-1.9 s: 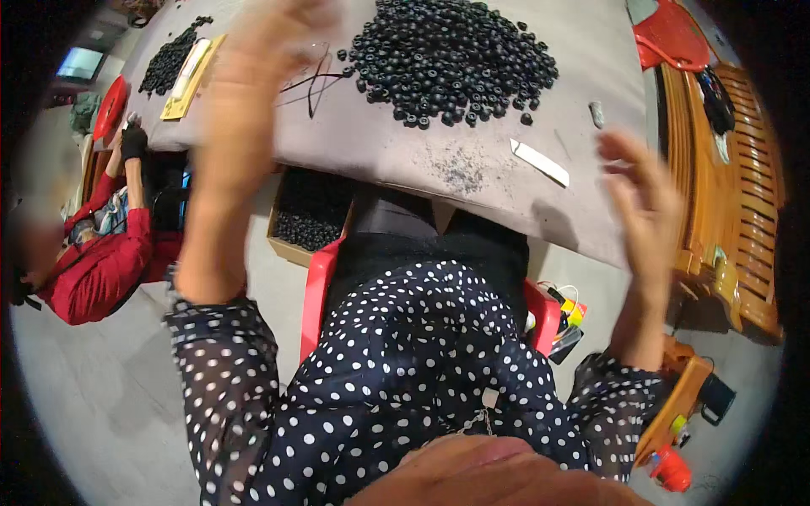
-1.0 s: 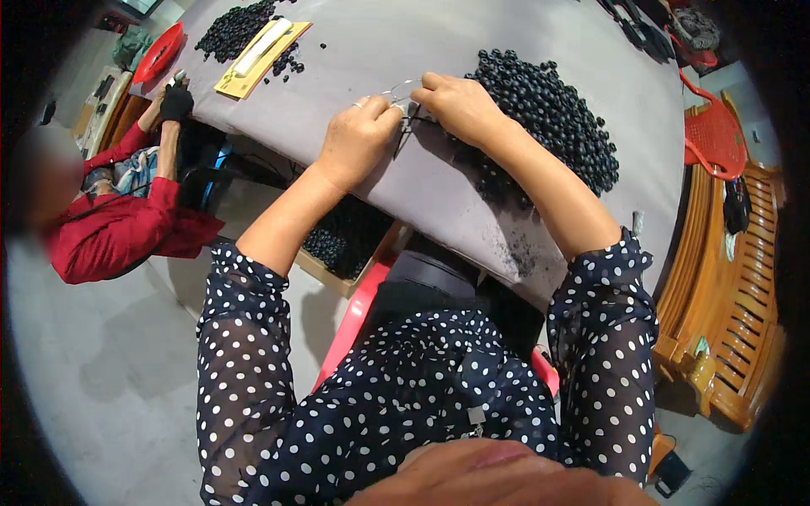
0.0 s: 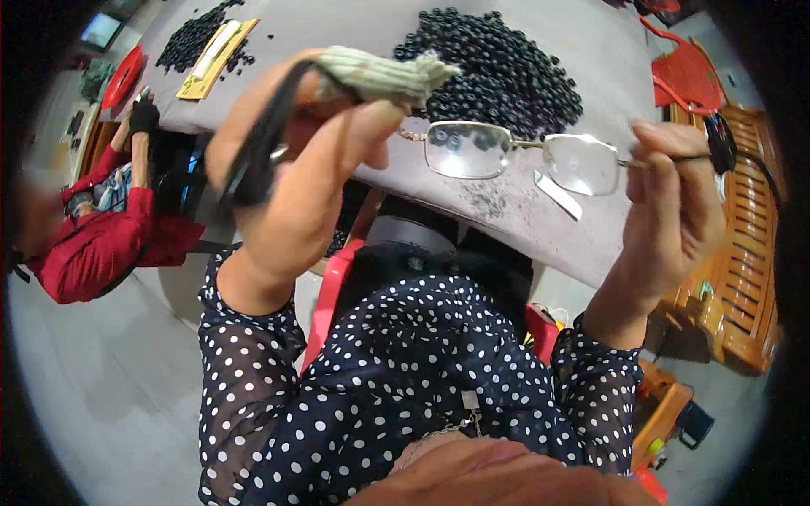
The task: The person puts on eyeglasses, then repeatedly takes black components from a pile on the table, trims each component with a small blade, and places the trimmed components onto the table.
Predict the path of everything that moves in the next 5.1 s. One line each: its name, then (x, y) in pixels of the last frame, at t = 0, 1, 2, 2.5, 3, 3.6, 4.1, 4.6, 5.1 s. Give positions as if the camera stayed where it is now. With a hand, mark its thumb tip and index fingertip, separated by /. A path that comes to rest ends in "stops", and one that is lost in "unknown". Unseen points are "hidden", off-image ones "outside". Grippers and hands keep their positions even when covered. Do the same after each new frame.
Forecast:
small round black component: hidden hidden hidden hidden hidden hidden hidden (387, 57) (489, 165)
left hand: (362, 110)/(358, 71) (212, 500)/(157, 230) (382, 367)/(329, 283) (447, 212)/(463, 145) (443, 181)/(448, 158) (438, 196)/(436, 177) (379, 105)/(376, 91) (391, 66)/(383, 58) (487, 166)/(497, 154)
right hand: (653, 147)/(643, 127) (687, 463)/(692, 439) unknown

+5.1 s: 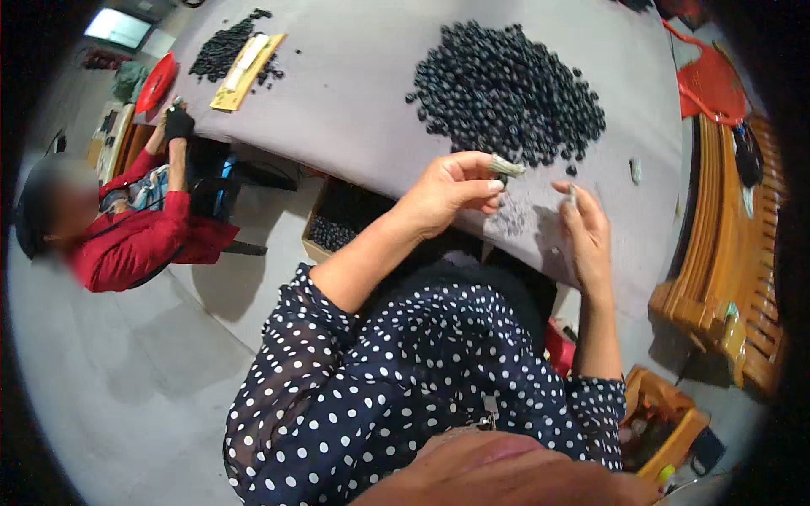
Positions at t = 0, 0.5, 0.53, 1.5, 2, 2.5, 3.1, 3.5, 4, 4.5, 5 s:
small blade with white handle: (572, 199) (548, 213) (549, 215) (524, 235) (517, 241) (516, 240) (516, 244) (514, 245) (511, 248) stops
small round black component: (501, 181) (525, 202) (527, 204) (520, 214) (519, 218) (518, 220) (516, 221) (514, 225) (511, 229) stops
left hand: (499, 182)/(509, 169) (510, 197)/(518, 186) (512, 199)/(519, 187) (500, 212)/(509, 207) (499, 217)/(508, 209) unknown
right hand: (565, 209)/(557, 190) (531, 217)/(532, 194) (530, 219)/(530, 196) (527, 242)/(523, 213) (516, 252)/(512, 217) (512, 252)/(510, 219) (513, 255)/(508, 220) (513, 258)/(507, 221) (511, 259)/(503, 226) stops

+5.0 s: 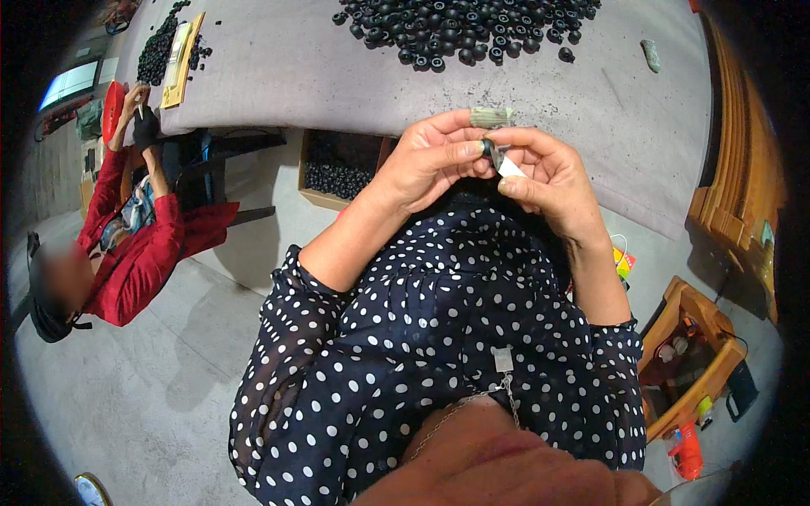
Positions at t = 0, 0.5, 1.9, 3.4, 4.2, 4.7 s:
small blade with white handle: (509, 167) (510, 168) (552, 126) (514, 161) (508, 162) (505, 161)
small round black component: (487, 148) (488, 152) hidden (294, 61) stops
left hand: (476, 145)/(493, 122) (478, 150)/(491, 127) (347, 11)/(341, 10) (468, 124)/(478, 125) (468, 135)/(476, 131) (474, 137)/(485, 129)
right hand: (503, 184)/(490, 140) (506, 185)/(492, 143) (546, 135)/(546, 103) (502, 170)/(498, 126) (499, 175)/(490, 134) (502, 170)/(489, 136)

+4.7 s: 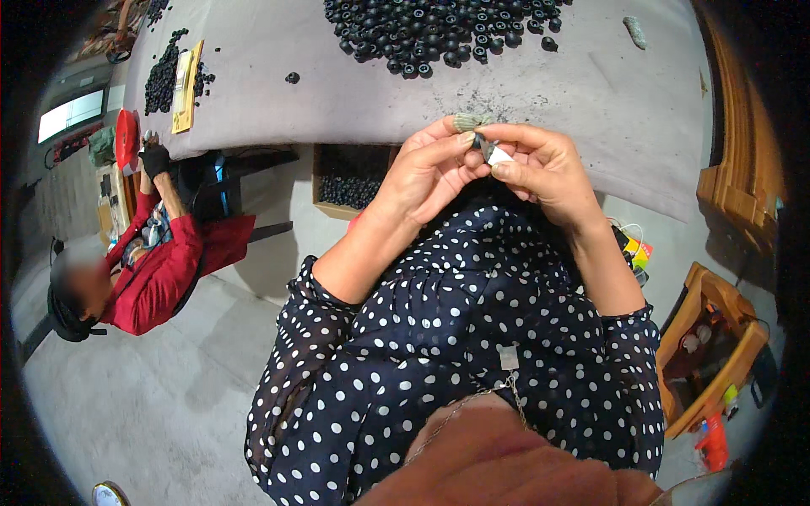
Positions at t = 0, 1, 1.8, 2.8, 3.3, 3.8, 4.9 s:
small blade with white handle: (499, 156) (502, 156) (527, 136) (518, 134) (516, 134) (505, 152) (500, 160)
small round black component: (477, 140) (482, 141) (385, 92) (278, 64) stops
small round black component: (394, 66) (394, 66) hidden (393, 67) (389, 80) (474, 130) (474, 133)
left hand: (465, 135)/(476, 127) (469, 135)/(478, 123) (379, 96)/(380, 85) (399, 71)/(386, 58) (396, 91)/(389, 73) (465, 127)/(476, 122) (459, 129)/(473, 124)
right hand: (495, 165)/(480, 133) (499, 167)/(483, 134) (516, 157)/(505, 122) (517, 148)/(510, 116) (516, 149)/(509, 117) (501, 164)/(491, 124) (493, 172)/(482, 130)

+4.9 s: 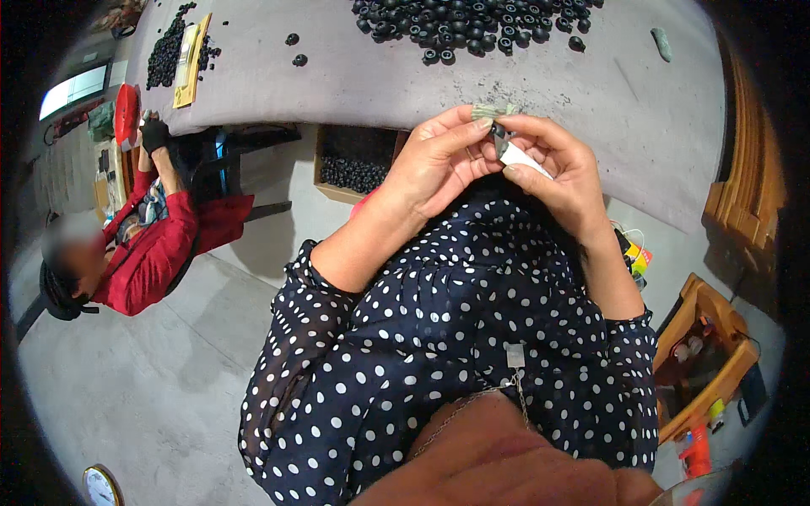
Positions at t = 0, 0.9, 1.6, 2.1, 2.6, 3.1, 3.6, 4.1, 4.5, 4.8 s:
small blade with white handle: (519, 157) (512, 155) (513, 155) (521, 149) (515, 148) (526, 137) (524, 137) (522, 144) (519, 144) (510, 155)
small round black component: (496, 126) (494, 136) (492, 135) (500, 140) (498, 138) (289, 54) stops
small round black component: (430, 57) (430, 57) (430, 57) (430, 57) (430, 57) (430, 57) (430, 57) (447, 81) (462, 104) (486, 123)
left hand: (479, 121)/(494, 116) (484, 133)/(500, 123) (482, 127)/(497, 116) (489, 127)/(507, 118) (480, 125)/(497, 113) (287, 47)/(286, 45) (399, 54)/(391, 41) (442, 71)/(433, 57) (455, 100)/(457, 90) (473, 115)/(485, 104)
right hand: (511, 168)/(502, 124) (512, 165)/(496, 133) (513, 165)/(496, 129) (521, 161)/(503, 131) (516, 167)/(499, 129) (528, 150)/(516, 118) (523, 151)/(512, 119) (521, 156)/(511, 125) (519, 159)/(508, 122) (513, 167)/(498, 119)

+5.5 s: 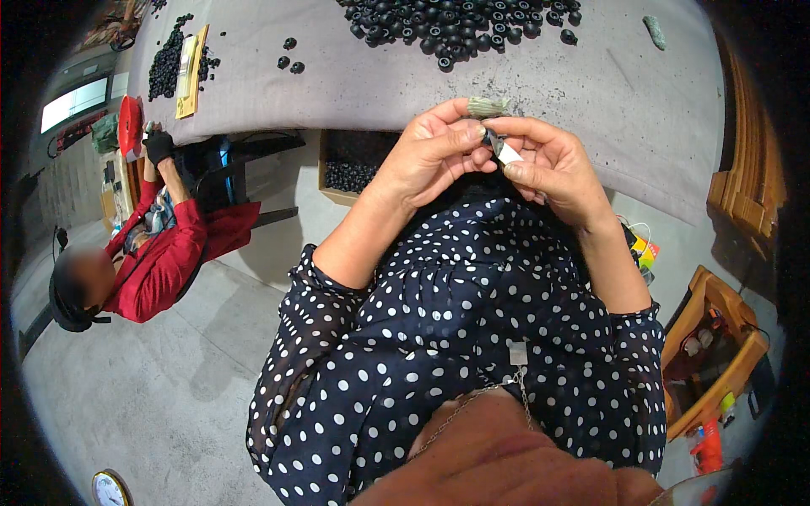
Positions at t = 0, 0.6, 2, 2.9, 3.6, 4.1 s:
small blade with white handle: (508, 153) (506, 158) (523, 143) (525, 133) (560, 158) (601, 204)
small round black component: (487, 134) (486, 142) (483, 140) hidden (481, 120) (509, 118)
left hand: (476, 126)/(491, 110) (478, 134)/(492, 112) (474, 132)/(490, 95) (473, 116)/(487, 94) (468, 110)/(480, 89) (494, 109)/(498, 93)
right hand: (508, 169)/(488, 126) (507, 166)/(487, 135) (501, 161)/(500, 153) (510, 148)/(513, 133) (552, 183)/(550, 139) (596, 219)/(594, 180)

